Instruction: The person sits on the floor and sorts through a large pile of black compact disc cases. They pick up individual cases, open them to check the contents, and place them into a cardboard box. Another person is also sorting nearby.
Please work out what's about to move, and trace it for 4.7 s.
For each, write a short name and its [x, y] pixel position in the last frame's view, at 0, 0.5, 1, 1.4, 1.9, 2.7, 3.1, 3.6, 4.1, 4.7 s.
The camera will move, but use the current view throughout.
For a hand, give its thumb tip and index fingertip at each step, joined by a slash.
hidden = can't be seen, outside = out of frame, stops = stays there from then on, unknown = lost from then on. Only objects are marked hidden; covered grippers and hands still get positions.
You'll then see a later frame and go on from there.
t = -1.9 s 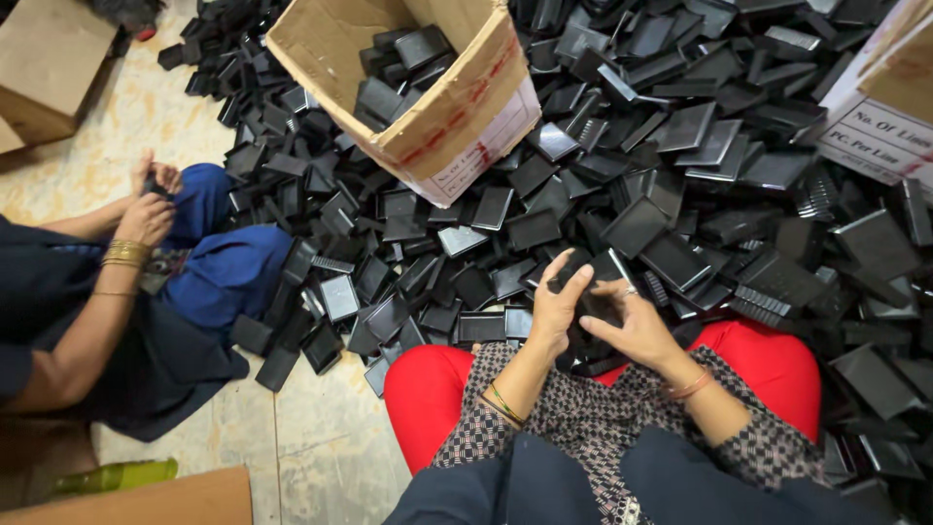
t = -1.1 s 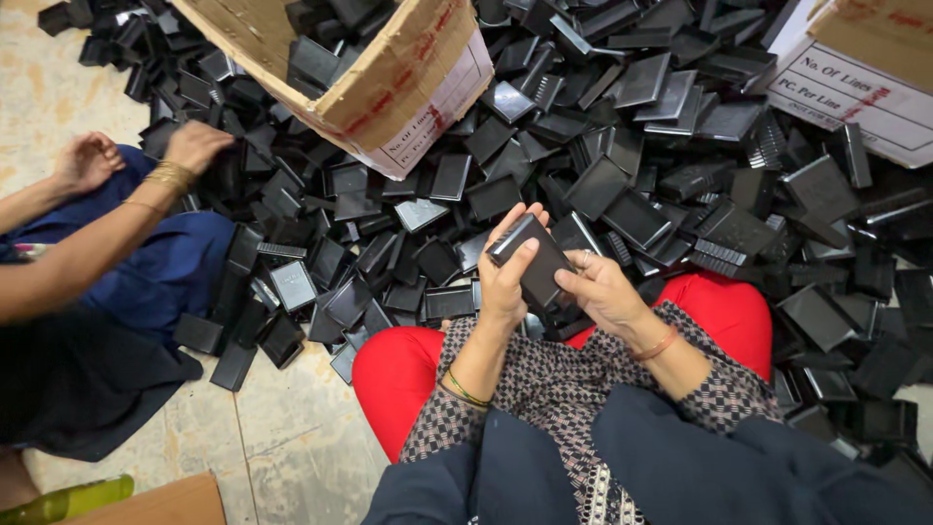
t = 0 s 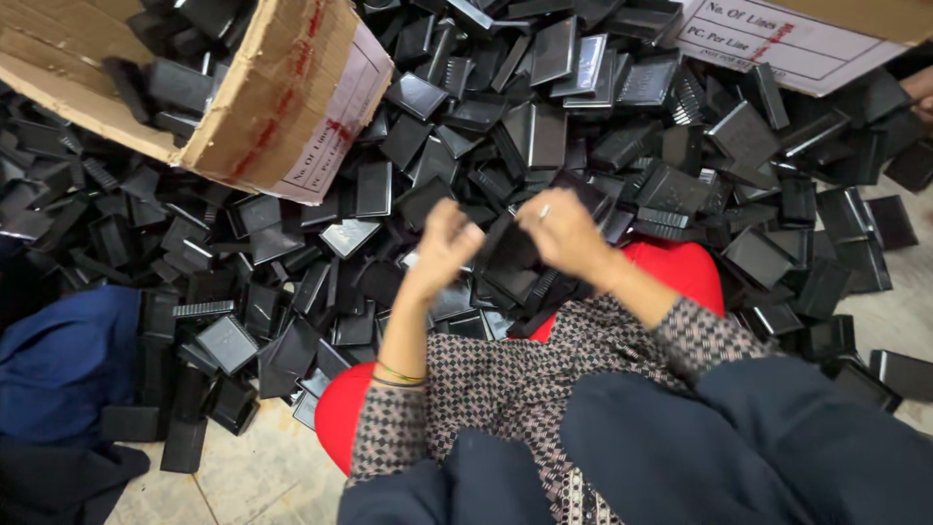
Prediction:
black plastic case half: hidden [480, 302] [484, 273] [476, 274] hidden hidden hidden hidden hidden hidden
black case half with ribbed edge: [580, 194] [562, 185] [503, 240] [482, 262] hidden hidden hidden hidden hidden hidden
black plastic case half: hidden hidden hidden hidden hidden [495, 246] [462, 275] [479, 271] [301, 184] hidden
glossy black case lid: hidden hidden hidden hidden hidden hidden [586, 160] [486, 258] [304, 181] hidden
left hand: [480, 233]/[460, 207] [469, 263]/[464, 251] [431, 230]/[470, 207] [414, 225]/[458, 216] [242, 55]/[119, 48] [454, 206]/[469, 188] [403, 240]/[450, 225] [422, 227]/[466, 208] [357, 153]/[285, 148] [327, 279]/[323, 264]
right hand: [528, 222]/[525, 218] [558, 201]/[566, 184] [515, 274]/[512, 232] [504, 306]/[502, 257] [533, 163]/[553, 135] [533, 234]/[531, 227] [582, 194]/[585, 149] [500, 303]/[496, 250] [487, 242]/[486, 206] [393, 231]/[385, 225]

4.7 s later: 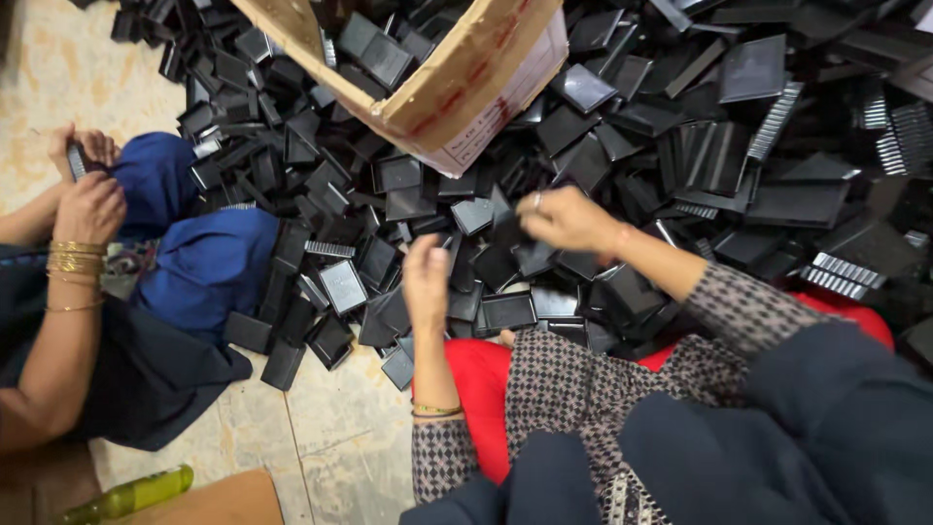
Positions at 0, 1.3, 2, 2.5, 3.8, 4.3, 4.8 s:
black plastic case: [506, 219] [578, 252] [479, 125] [393, 14] hidden hidden hidden
black plastic case: hidden hidden [644, 238] [587, 285] [616, 279] [529, 151] hidden
left hand: [447, 252]/[444, 237] [523, 224]/[561, 212] [453, 51]/[336, 23] [557, 245]/[544, 231] [555, 224]/[604, 239] [544, 164]/[482, 149] [699, 231]/[690, 211]
right hand: [521, 221]/[514, 213] [579, 294]/[580, 245] [632, 252]/[657, 232] [603, 272]/[608, 259] [628, 343]/[642, 284] [715, 281]/[727, 259] [792, 251]/[824, 221]

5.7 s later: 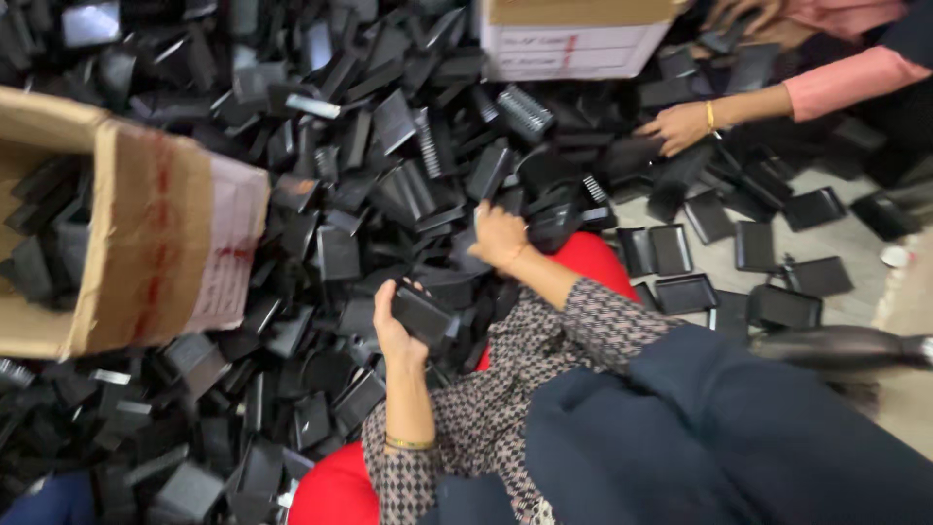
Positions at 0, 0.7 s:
black plastic case half: [421, 314] [459, 328]
glossy black case lid: [472, 248] [443, 269]
left hand: [384, 286]/[389, 283] [426, 279]/[452, 280]
right hand: [472, 247]/[489, 212] [458, 283]/[456, 274]

